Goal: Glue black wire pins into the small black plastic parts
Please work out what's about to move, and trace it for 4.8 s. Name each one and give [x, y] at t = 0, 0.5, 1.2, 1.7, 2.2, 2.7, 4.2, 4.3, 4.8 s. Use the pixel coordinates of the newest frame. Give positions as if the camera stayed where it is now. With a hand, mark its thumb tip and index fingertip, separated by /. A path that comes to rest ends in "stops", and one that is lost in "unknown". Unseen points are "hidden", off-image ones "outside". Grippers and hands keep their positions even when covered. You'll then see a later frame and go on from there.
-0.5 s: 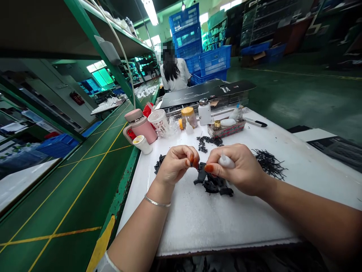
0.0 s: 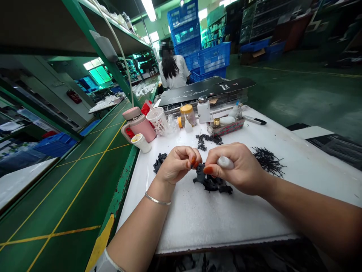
small white glue bottle: [224, 162] [224, 163] [223, 161] [225, 168] [226, 169] [224, 163] [222, 152] stops
small black plastic part: [201, 168] [201, 168] [200, 168] [204, 171] [206, 169] [205, 157] [200, 154] [201, 154] [201, 158]
left hand: [194, 164]/[191, 165] [195, 165]/[193, 167] [196, 167]/[193, 168] [202, 170]/[197, 174] [202, 166]/[199, 173] [204, 160]/[199, 161] [196, 155]/[193, 156] [197, 156]/[194, 157] [199, 160]/[193, 160]
right hand: [203, 171]/[212, 174] [203, 170]/[213, 175] [203, 172]/[213, 176] [208, 168]/[210, 172] [210, 168]/[211, 168] [207, 156]/[209, 158] [203, 160]/[199, 156] [203, 161]/[200, 157] [202, 164]/[204, 161]

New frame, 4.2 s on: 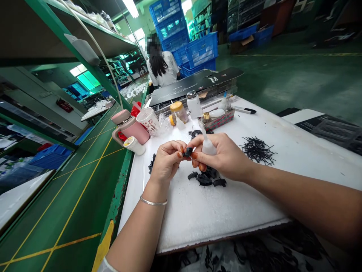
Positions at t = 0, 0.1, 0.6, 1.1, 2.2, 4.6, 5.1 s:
left hand: [184, 153]/[182, 154] [185, 154]/[183, 155] [187, 158]/[183, 158] [189, 160]/[185, 159] [187, 154]/[185, 152] unknown
right hand: [191, 157]/[187, 153] [191, 158]/[188, 155] [189, 162]/[193, 158] [192, 162]/[194, 159] [189, 156]/[193, 153] unknown

